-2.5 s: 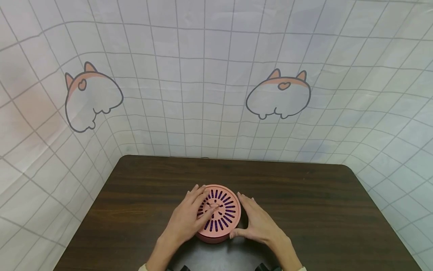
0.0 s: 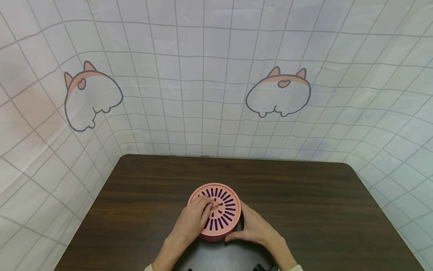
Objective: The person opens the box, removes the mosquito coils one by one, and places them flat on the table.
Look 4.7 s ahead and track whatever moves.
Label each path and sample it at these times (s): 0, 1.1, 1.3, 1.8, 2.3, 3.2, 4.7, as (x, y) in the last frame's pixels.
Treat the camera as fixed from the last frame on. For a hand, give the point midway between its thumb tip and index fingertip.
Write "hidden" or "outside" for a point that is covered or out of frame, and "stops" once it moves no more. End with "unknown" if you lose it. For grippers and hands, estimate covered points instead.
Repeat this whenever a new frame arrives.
pink slotted round lid: (214, 207) (201, 199) (196, 197) (181, 192) (165, 191) (158, 198) (158, 198)
left hand: (213, 200) (200, 194) (196, 191) (180, 187) (164, 186) (158, 191) (158, 191)

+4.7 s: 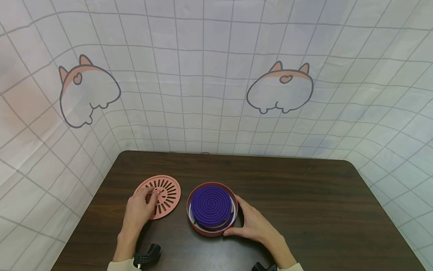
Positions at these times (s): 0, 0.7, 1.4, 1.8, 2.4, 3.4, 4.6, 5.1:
left hand: (157, 188) (161, 183) (174, 187) (185, 198) (189, 200) stops
right hand: (226, 209) (226, 209) (226, 208) (226, 208) (226, 207) (228, 205) (222, 186) (219, 189)

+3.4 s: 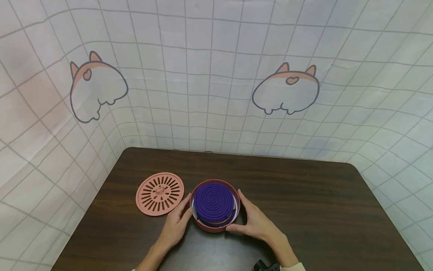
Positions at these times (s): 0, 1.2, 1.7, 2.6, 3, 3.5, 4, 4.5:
right hand: (232, 204) (226, 185) (223, 188) (223, 189) (224, 188) (223, 186) (222, 187) (221, 190)

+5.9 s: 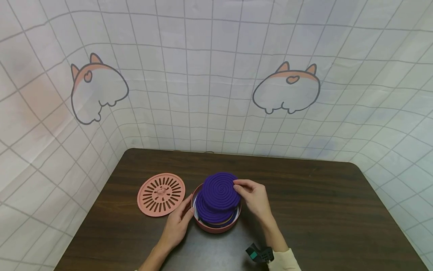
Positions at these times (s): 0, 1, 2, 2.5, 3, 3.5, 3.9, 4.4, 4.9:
purple mosquito coil: (221, 190) (235, 180) (247, 174) (251, 173) stops
right hand: (233, 183) (247, 175) (257, 172) (260, 171) (260, 169) (260, 170) (263, 173) (264, 173) (262, 168)

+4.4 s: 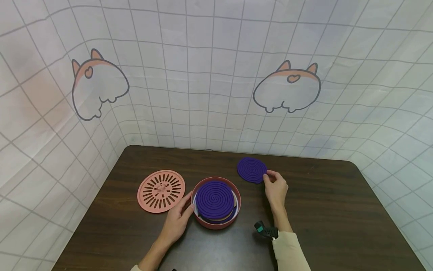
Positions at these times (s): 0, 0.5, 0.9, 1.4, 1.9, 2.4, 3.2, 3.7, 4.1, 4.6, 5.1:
right hand: (263, 171) (261, 166) (252, 166) (238, 170) (227, 177) (223, 182) stops

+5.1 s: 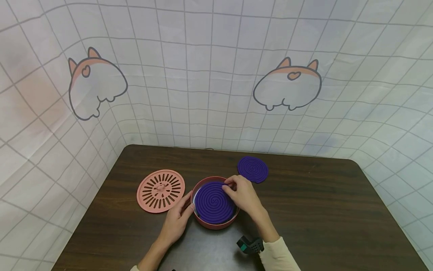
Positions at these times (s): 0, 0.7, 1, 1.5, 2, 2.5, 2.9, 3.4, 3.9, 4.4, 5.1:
purple mosquito coil: (214, 201) (215, 201) (215, 201) (215, 201) (216, 200) (218, 197) (222, 190) (234, 178) (254, 169) (268, 165) (279, 167)
right hand: (224, 184) (222, 184) (222, 184) (222, 188) (223, 189) (225, 187) (230, 180) (243, 171) (263, 165) (276, 163) (285, 166)

